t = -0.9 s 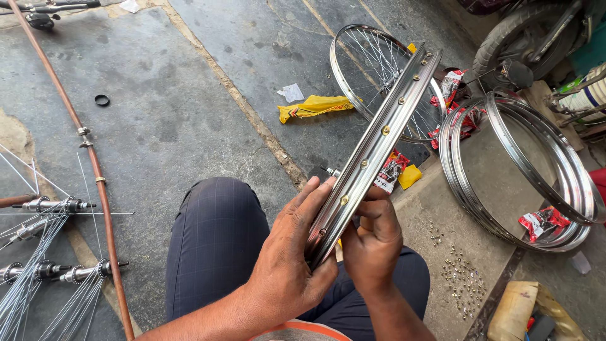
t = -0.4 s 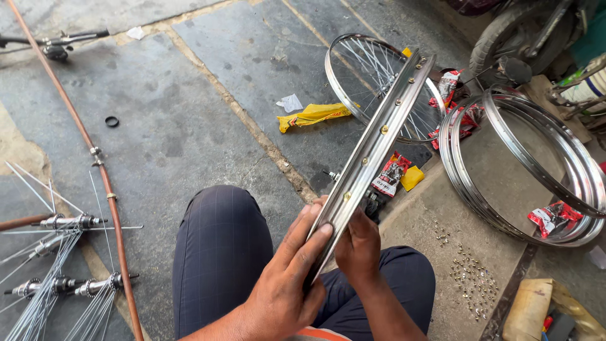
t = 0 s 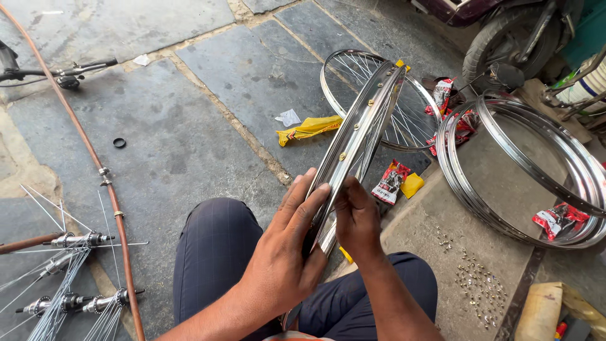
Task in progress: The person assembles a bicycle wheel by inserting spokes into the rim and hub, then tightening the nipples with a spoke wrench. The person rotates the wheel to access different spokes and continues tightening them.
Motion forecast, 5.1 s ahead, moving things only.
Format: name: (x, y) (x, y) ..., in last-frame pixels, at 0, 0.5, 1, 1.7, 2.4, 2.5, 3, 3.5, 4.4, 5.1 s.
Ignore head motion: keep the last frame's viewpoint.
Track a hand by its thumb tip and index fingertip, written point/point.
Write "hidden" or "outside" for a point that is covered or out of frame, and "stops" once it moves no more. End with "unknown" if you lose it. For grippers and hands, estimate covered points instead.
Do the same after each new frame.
chrome spoked bicycle wheel: (350, 175) (342, 173) (343, 170) (347, 169) (344, 165) (343, 162) (346, 163) (344, 164) (343, 173) (344, 178)
left hand: (318, 248)/(324, 186) (304, 252)/(312, 188) (307, 249)/(311, 196) (309, 249)/(315, 200) (306, 251)/(313, 199) (306, 251)/(314, 199) (307, 254)/(315, 200) (306, 256)/(292, 187) (303, 271)/(306, 220) (306, 253)/(313, 195)
right hand: (336, 192)/(330, 185) (313, 205)/(329, 185) (316, 204)/(328, 183) (316, 209)/(311, 185) (322, 215)/(328, 195) (318, 206)/(327, 188) (325, 217)/(332, 198) (325, 211)/(315, 178) (325, 209)/(327, 198) (326, 211)/(337, 186)

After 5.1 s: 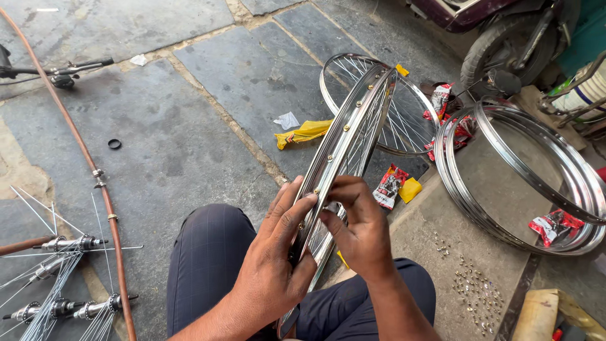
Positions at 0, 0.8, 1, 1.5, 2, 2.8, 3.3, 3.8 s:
chrome spoked bicycle wheel: (341, 178) (344, 167) (345, 165) (351, 169) (359, 170) (356, 173) (359, 170) (356, 182)
small metal spoke wrench: (331, 207) (338, 206) (343, 208) (352, 209) (356, 217) hidden hidden hidden
left hand: (302, 254)/(310, 196) (308, 257)/(317, 199) (308, 259)/(319, 199) (313, 265)/(305, 193) (319, 268)/(304, 195) (318, 268)/(310, 201) (308, 274)/(320, 216) (329, 255)/(323, 198)
right hand: (322, 212)/(333, 186) (320, 208)/(325, 185) (323, 200)/(344, 181) (325, 198)/(347, 182) (333, 206)/(353, 193) (327, 214)/(339, 213) (338, 201)/(329, 194) (323, 203)/(328, 183)

